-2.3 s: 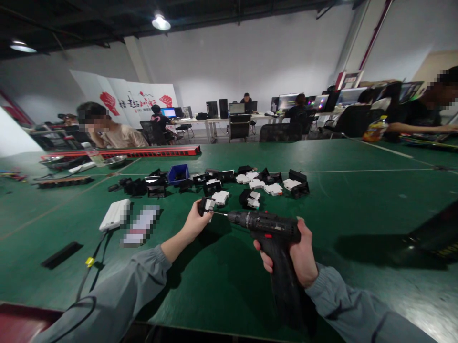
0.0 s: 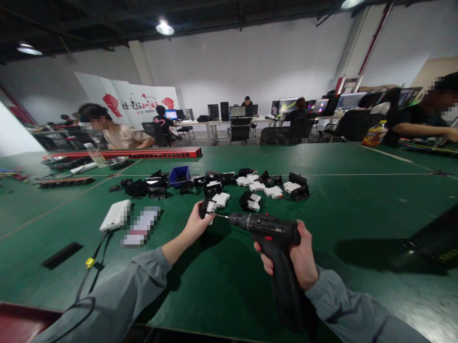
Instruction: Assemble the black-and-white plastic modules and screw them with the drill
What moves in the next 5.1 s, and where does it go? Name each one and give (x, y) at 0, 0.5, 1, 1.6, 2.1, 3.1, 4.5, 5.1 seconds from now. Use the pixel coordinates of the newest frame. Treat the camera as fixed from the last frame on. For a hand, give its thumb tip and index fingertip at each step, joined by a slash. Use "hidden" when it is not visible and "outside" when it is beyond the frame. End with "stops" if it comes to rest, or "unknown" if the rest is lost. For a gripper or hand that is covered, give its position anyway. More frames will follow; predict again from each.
black cordless drill: (276, 245) (276, 244) (277, 244) (277, 244) (277, 244) (300, 223) (295, 230) (295, 230)
assembled black-and-white module: (208, 208) (208, 207) (208, 209) (208, 209) (209, 208) (210, 209) (210, 211) (197, 202)
left hand: (214, 213)/(208, 202) (214, 214)/(207, 202) (215, 215)/(208, 203) (215, 215)/(209, 202) (215, 215)/(209, 202) (216, 214)/(210, 203) (216, 220)/(212, 203) (201, 211)/(193, 192)
right hand: (297, 220)/(258, 232) (298, 220)/(259, 235) (298, 220)/(260, 235) (298, 220)/(257, 232) (299, 220)/(259, 234) (324, 237)/(292, 202) (244, 277)/(231, 259) (211, 243)/(211, 243)

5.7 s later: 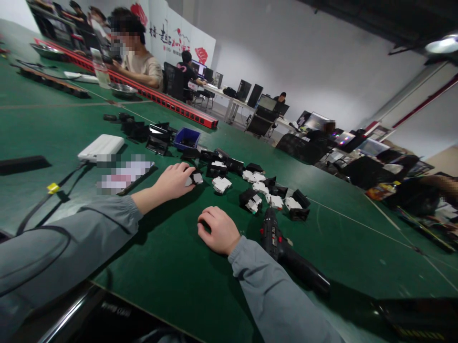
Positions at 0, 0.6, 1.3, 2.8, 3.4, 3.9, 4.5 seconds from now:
left hand: (194, 184)/(196, 169) (205, 201)/(213, 196) (241, 195)/(242, 194) (210, 209)/(215, 208) (209, 202)/(215, 194) (210, 201)/(214, 191) (212, 202)/(219, 195)
right hand: (201, 225)/(200, 224) (204, 220)/(205, 223) (218, 213)/(221, 219) (220, 209)/(223, 222) (222, 205)/(220, 195) (221, 205)/(221, 193) (223, 205)/(221, 204)

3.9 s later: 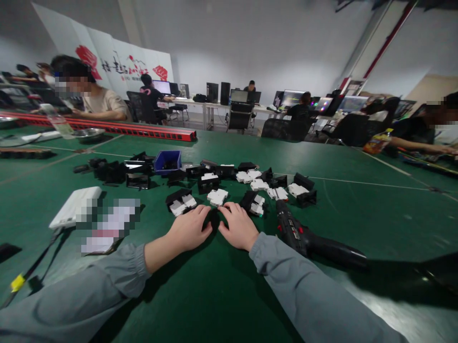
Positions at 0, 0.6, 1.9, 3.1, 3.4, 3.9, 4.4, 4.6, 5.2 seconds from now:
white plastic module: (218, 196) (218, 196) (218, 196) (218, 196) (218, 196) (218, 215) (219, 216) stops
black plastic housing: (208, 185) (208, 185) (208, 185) (208, 185) (208, 185) (208, 185) (210, 185) (212, 197) (212, 200)
left hand: (210, 222)/(211, 209) (212, 224)/(218, 212) (206, 222)/(219, 207) (211, 223)/(219, 204) (211, 205)/(215, 189) (210, 203)/(211, 194) (210, 204)/(211, 198) (211, 206)/(215, 195) (211, 207)/(209, 197)
right hand: (223, 222)/(219, 209) (224, 222)/(223, 222) (226, 222)/(221, 215) (217, 225)/(217, 211) (214, 227)/(216, 208) (218, 226)/(220, 214) (219, 227)/(222, 211) (220, 227)/(223, 211) (223, 227)/(224, 211)

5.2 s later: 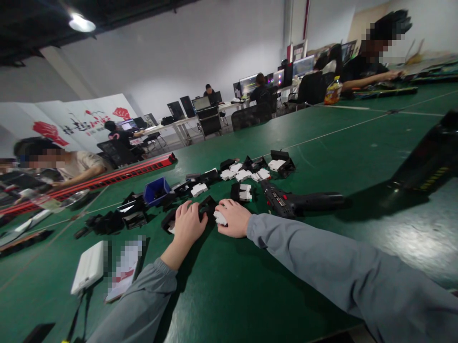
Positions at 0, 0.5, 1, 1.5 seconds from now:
white plastic module: (220, 218) (222, 218) (235, 223) (237, 242)
black plastic housing: (207, 207) (207, 212) (210, 219) (211, 221)
left hand: (204, 213)/(200, 205) (206, 218)/(203, 210) (207, 224)/(207, 213) (201, 219)/(204, 211)
right hand: (220, 225)/(216, 211) (222, 224)/(218, 211) (237, 233)/(228, 216) (241, 254)/(228, 237)

